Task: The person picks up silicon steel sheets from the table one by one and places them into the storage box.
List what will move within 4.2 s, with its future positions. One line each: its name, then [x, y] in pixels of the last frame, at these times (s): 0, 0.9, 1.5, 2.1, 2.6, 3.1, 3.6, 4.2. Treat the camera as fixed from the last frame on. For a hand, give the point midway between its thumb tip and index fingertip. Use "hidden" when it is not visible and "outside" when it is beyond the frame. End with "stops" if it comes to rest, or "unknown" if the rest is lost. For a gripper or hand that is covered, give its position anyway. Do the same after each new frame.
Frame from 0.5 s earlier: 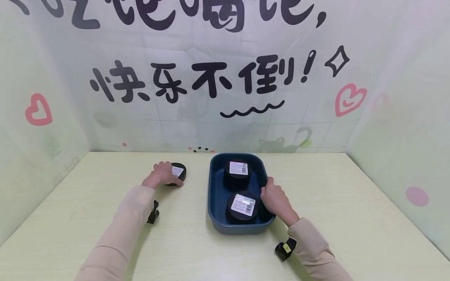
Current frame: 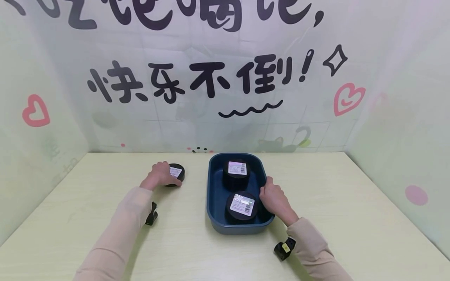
round black silicon steel sheet pack with white label: [175, 173] [180, 168] [187, 167] [201, 169] [212, 172] [223, 177] [232, 186] [239, 194]
left hand: [168, 177] [172, 168] [181, 166] [196, 167] [209, 170] [219, 176] [228, 186] [235, 193]

